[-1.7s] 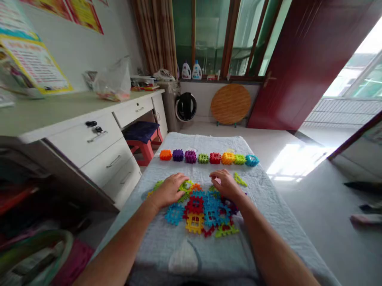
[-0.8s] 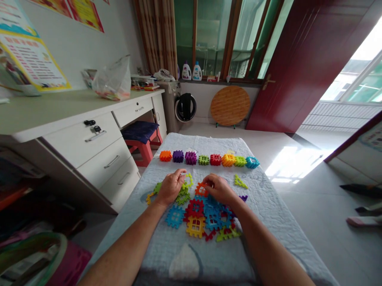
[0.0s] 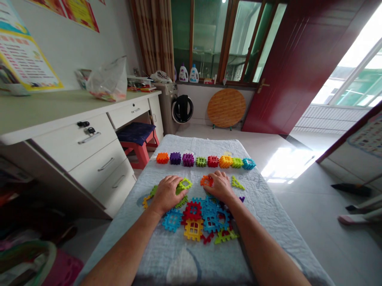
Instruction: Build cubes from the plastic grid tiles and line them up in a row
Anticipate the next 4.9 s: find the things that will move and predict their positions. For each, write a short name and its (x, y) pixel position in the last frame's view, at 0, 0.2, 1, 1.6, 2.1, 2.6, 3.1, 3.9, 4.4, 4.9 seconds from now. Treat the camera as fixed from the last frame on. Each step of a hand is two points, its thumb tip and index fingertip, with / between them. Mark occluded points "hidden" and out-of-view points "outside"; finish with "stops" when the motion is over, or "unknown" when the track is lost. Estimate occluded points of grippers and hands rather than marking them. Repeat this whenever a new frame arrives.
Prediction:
orange window tile: (207, 181) (207, 179) (202, 181) (163, 153) stops
lime square frame tile: (184, 184) (186, 184) (187, 185) (188, 185) (188, 185) (188, 185) (188, 185) (204, 180) (211, 180) (224, 170)
left hand: (186, 190)/(185, 180) (184, 190)/(187, 178) (205, 188)/(203, 179) (161, 159)/(166, 150) (158, 159)/(164, 151) (163, 157)/(167, 147) (185, 193)/(190, 180) (197, 186)/(197, 173) (179, 181)/(181, 176) (178, 181)/(181, 177)
right hand: (205, 187)/(207, 179) (206, 184)/(207, 174) (204, 186)/(202, 172) (212, 179)/(210, 169) (212, 182)/(209, 172) (213, 182)/(210, 172) (213, 182)/(209, 177) (205, 187)/(204, 174) (212, 185)/(211, 172) (223, 174)/(222, 163)

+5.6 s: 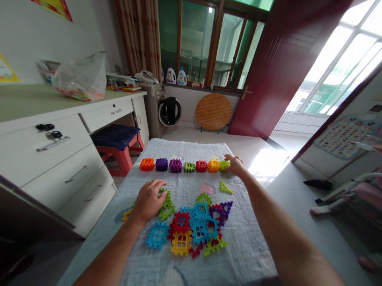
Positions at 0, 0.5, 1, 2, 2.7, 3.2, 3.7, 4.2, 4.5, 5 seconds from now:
solid green tile: (167, 201) (167, 201) (167, 201) (163, 203) (170, 182) (170, 182) (177, 184) (186, 188) (184, 188) (186, 175)
green cutout tile: (204, 199) (204, 199) (205, 197) (206, 189) (204, 190) (203, 190) (195, 187) (186, 187) (185, 188) (186, 174)
left hand: (165, 191)/(168, 185) (168, 193)/(169, 187) (168, 195)/(170, 189) (159, 194)/(162, 190) (168, 188)/(170, 179) (168, 183)/(173, 181) (179, 190)/(178, 182) (183, 189)/(188, 185) (187, 195)/(190, 186) (181, 190)/(182, 180)
right hand: (226, 167)/(223, 158) (218, 182)/(214, 177) (210, 191)/(207, 189) (205, 194)/(205, 182) (203, 194)/(202, 182) (203, 195)/(200, 184) (193, 194)/(193, 181) (185, 196)/(185, 180) (188, 196)/(184, 180) (186, 184)/(185, 168)

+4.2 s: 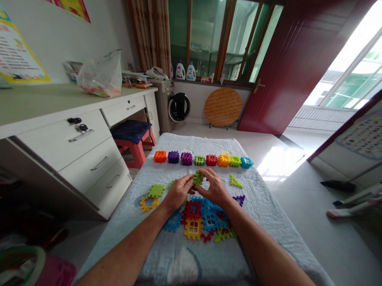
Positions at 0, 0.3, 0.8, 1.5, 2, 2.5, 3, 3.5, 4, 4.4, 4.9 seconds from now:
solid green tile: (198, 179) (196, 179) (198, 167) (198, 159) stops
green cutout tile: (199, 178) (198, 178) (198, 166) (198, 159) stops
green arch frame tile: (177, 185) (177, 185) (177, 185) (177, 185) (177, 185) (176, 185) (178, 184) (179, 177) (180, 182) stops
left hand: (196, 179)/(200, 177) (199, 185)/(201, 178) (193, 180)/(194, 172) (175, 172)/(175, 166) (173, 172)/(173, 165) (175, 185)/(177, 179) (176, 183)/(182, 175) (177, 176)/(181, 174) (173, 185)/(184, 178) (174, 182)/(179, 180) (184, 212)/(186, 192)
right hand: (197, 187)/(197, 171) (199, 187)/(196, 172) (198, 176)/(196, 160) (200, 164)/(198, 156) (211, 166)/(208, 156) (218, 182)/(215, 178) (216, 183)/(213, 180) stops

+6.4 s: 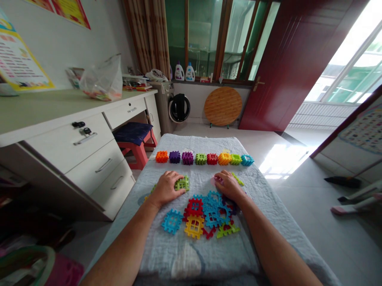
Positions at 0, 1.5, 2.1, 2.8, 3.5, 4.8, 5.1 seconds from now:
green arch frame tile: (184, 182) (183, 180) (181, 182) (182, 182) (183, 182) (201, 157) (201, 157)
green window tile: (181, 184) (182, 181) (181, 182) (182, 182) (183, 181) (201, 156) (201, 155)
left hand: (184, 190)/(185, 179) (184, 187)/(185, 174) (183, 188)/(183, 177) (184, 188)/(184, 177) (186, 189)/(185, 175) (203, 160)/(203, 153) (202, 162)/(204, 152)

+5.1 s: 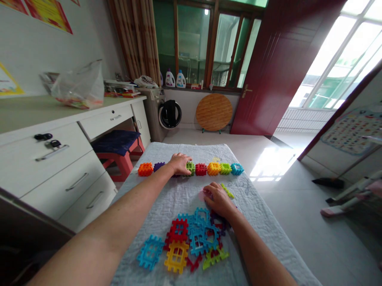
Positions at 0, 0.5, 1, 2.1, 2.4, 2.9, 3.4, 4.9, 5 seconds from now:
solid green tile: hidden hidden (142, 211) (167, 204) (167, 205) (176, 187) (190, 164) stops
left hand: (190, 174)/(192, 162) (188, 174)/(190, 165) (183, 170)/(185, 156) (167, 204)/(167, 189) (162, 215)/(171, 198) (175, 196)/(178, 183) (187, 170)/(191, 161) (137, 280)/(145, 222) (145, 282)/(148, 223)

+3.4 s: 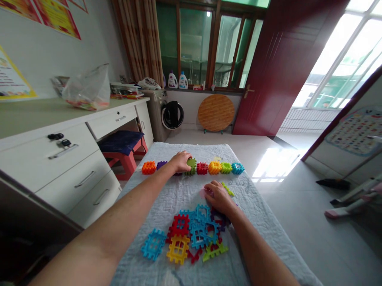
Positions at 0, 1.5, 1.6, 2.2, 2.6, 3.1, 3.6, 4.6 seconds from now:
yellow frame tile: (136, 221) (136, 221) (138, 221) (146, 216) (152, 212) (152, 212) (152, 212) hidden
red window tile: (181, 224) (181, 224) (181, 224) (188, 205) (188, 204) (184, 197) (184, 196) (173, 190)
yellow window tile: (178, 249) (178, 249) (178, 249) (185, 222) (186, 221) (175, 215) (178, 218) (174, 215)
lime triangle tile: (214, 251) (214, 251) (214, 251) (214, 251) (224, 243) (216, 235) (207, 227) (207, 227)
lime triangle tile: (228, 190) (228, 190) (228, 190) (228, 190) (224, 188) (216, 190) (211, 193) (211, 193)
blue window tile: (198, 236) (198, 236) (198, 236) (202, 226) (199, 222) (195, 219) (192, 215) (192, 215)
blue round-hole tile: (210, 231) (210, 231) (210, 231) (212, 229) (208, 223) (203, 215) (198, 208) (198, 208)
blue frame tile: (203, 212) (203, 212) (203, 212) (203, 212) (203, 212) (198, 195) stops
blue cutout tile: (187, 214) (187, 214) (187, 214) (193, 200) (193, 199) (189, 193) (186, 197) (186, 197)
purple square tile: (218, 218) (218, 218) (218, 218) (218, 218) (218, 218) (213, 206) stops
dark red tile: (171, 234) (171, 234) (171, 234) (177, 216) (177, 215) hidden hidden hidden
left hand: (189, 168)/(193, 160) (141, 269)/(148, 217) (148, 272)/(152, 217) (177, 223)/(182, 203) (225, 275)/(232, 249) (205, 239)/(215, 220) (184, 206)/(187, 188) (170, 189)/(173, 178)
right hand: (207, 195)/(204, 191) (207, 192)/(204, 189) (205, 194)/(202, 190) (221, 178)/(218, 176) (224, 185)/(224, 181) (217, 189)/(212, 182) stops

